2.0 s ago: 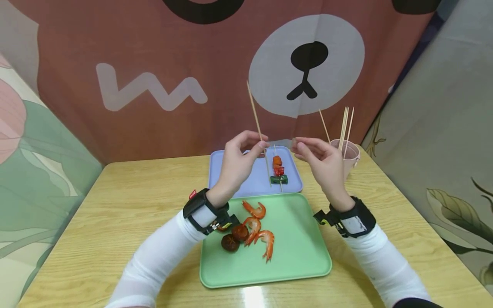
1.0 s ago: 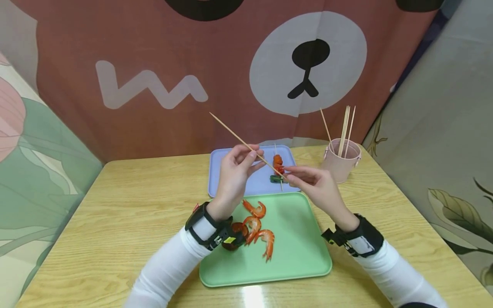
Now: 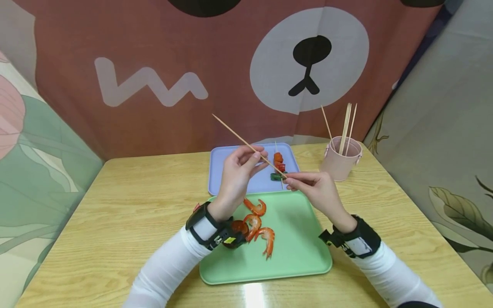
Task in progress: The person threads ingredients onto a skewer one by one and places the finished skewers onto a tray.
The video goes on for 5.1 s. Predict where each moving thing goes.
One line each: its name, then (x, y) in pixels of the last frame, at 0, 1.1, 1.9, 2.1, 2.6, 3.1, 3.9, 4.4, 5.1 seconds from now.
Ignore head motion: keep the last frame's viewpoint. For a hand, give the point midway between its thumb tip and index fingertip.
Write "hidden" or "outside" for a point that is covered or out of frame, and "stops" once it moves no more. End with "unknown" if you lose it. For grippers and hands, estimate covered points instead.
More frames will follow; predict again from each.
wooden skewer: (250, 146) (286, 143) (285, 143) (285, 144) (286, 143) (286, 144) (286, 143) (291, 140) (280, 141)
orange shrimp: (254, 223) (254, 223) (254, 223) (254, 223) (256, 225) (255, 225) (262, 216) (255, 194) (233, 164)
left hand: (264, 152) (253, 198) (253, 221) (256, 221) (259, 222) (259, 224) (260, 222) (256, 198) (233, 168)
right hand: (290, 179) (324, 171) (324, 171) (324, 171) (325, 171) (325, 171) (325, 171) (327, 168) (323, 165)

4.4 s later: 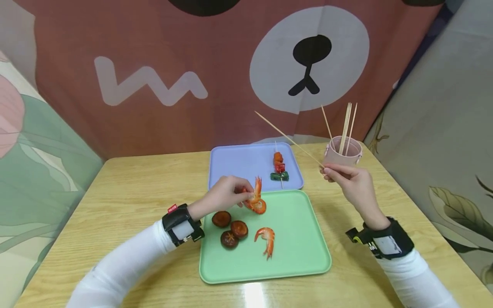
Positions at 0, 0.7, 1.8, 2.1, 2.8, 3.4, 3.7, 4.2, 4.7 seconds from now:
wooden skewer: (290, 139) (280, 141) (260, 149) (259, 151) (262, 155) (264, 155) (265, 156) (262, 156) (256, 157)
orange shrimp: (254, 193) (232, 164) (206, 133) (206, 134) (215, 139) (218, 142) (220, 144) (216, 139) (221, 144)
left hand: (256, 198) (232, 167) (205, 135) (205, 136) (213, 140) (216, 143) (219, 145) (216, 139) (223, 145)
right hand: (327, 168) (322, 165) (310, 169) (309, 170) (307, 172) (308, 172) (310, 172) (307, 174) (304, 177)

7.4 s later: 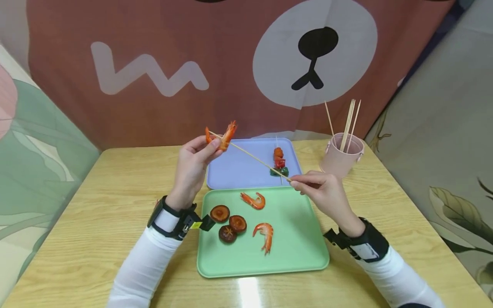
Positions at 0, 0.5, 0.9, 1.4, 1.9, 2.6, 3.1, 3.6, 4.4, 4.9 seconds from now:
wooden skewer: (251, 156) (249, 155) (249, 156) (244, 156) (243, 158) (243, 157) (245, 156) (238, 154) (239, 156) (241, 159)
orange shrimp: (223, 141) (222, 142) (220, 142) (217, 144) (217, 145) (218, 143) (219, 143) (244, 164) (245, 165) (248, 170)
left hand: (221, 139) (216, 136) (216, 134) (211, 135) (213, 136) (213, 133) (218, 137) (246, 157) (250, 164) (255, 168)
right hand: (296, 182) (291, 185) (291, 186) (288, 188) (286, 190) (284, 190) (289, 186) (284, 189) (283, 193) (281, 194)

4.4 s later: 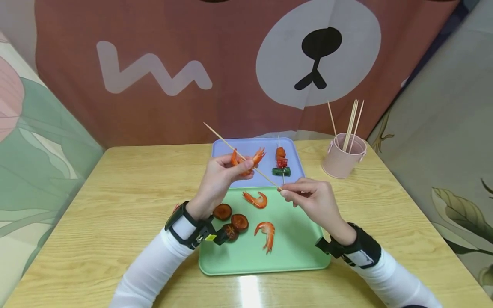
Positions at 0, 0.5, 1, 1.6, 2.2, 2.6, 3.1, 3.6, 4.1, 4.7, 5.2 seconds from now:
wooden skewer: (242, 156) (244, 159) (245, 160) (261, 140) (292, 134) (294, 133) (294, 133) (294, 133) (293, 135) (293, 134) (284, 139)
orange shrimp: (248, 164) (251, 170) (253, 172) (269, 154) (297, 147) (300, 146) (300, 146) (299, 146) (298, 147) (299, 146) (291, 155)
orange shrimp: (268, 232) (268, 232) (268, 232) (268, 232) (268, 232) (268, 232) (269, 235) (278, 230) (279, 230) (256, 176) (226, 140)
left hand: (253, 163) (258, 168) (260, 171) (261, 175) (270, 217) (268, 230) (266, 230) (268, 229) (276, 230) (256, 180) (227, 143)
right hand: (285, 192) (284, 193) (282, 197) (300, 180) (324, 172) (328, 171) (327, 171) (328, 171) (327, 171) (328, 170) (325, 175)

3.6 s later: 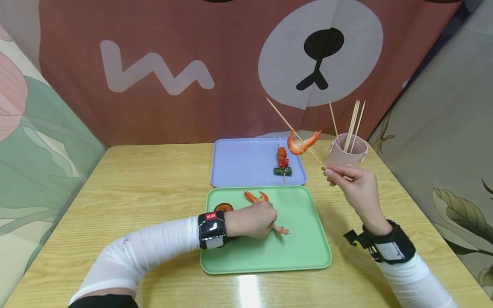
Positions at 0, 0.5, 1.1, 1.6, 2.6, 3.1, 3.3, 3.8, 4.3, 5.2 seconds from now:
wooden skewer: (296, 133) (295, 135) (295, 134) (286, 139) (274, 150) (272, 153) (273, 154) (273, 155) (266, 158) (263, 153)
orange shrimp: (300, 146) (300, 146) (300, 146) (292, 155) (285, 165) (281, 169) (281, 168) (280, 168) (273, 172) (273, 169)
orange shrimp: (279, 229) (280, 229) (257, 175) (228, 139) (217, 117) (223, 122) (224, 122) (233, 125) (230, 126) (250, 141)
left hand: (269, 228) (277, 230) (257, 179) (229, 142) (215, 120) (221, 124) (222, 125) (231, 128) (230, 127) (250, 143)
right hand: (329, 171) (329, 171) (330, 170) (326, 175) (322, 184) (320, 186) (320, 186) (317, 188) (307, 194) (306, 192)

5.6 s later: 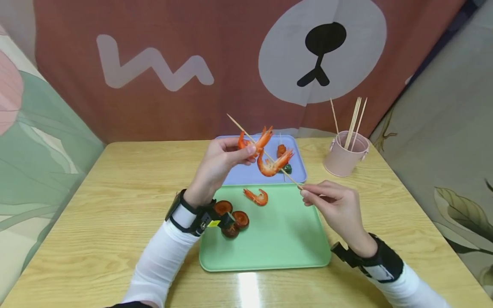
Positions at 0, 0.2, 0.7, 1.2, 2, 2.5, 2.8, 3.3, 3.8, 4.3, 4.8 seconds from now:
wooden skewer: (264, 151) (264, 152) (264, 156) (265, 156) (281, 142) (301, 139) stops
orange shrimp: (273, 167) (272, 168) (272, 171) (272, 171) (286, 158) (304, 153) stops
orange shrimp: (256, 145) (257, 146) (258, 149) (259, 150) (271, 138) (291, 135) stops
left hand: (257, 148) (258, 149) (258, 154) (259, 153) (256, 156) (251, 169) (257, 189) (254, 198) (254, 199) (260, 196) (261, 186)
right hand: (305, 194) (303, 195) (302, 198) (301, 197) (316, 183) (331, 179) stops

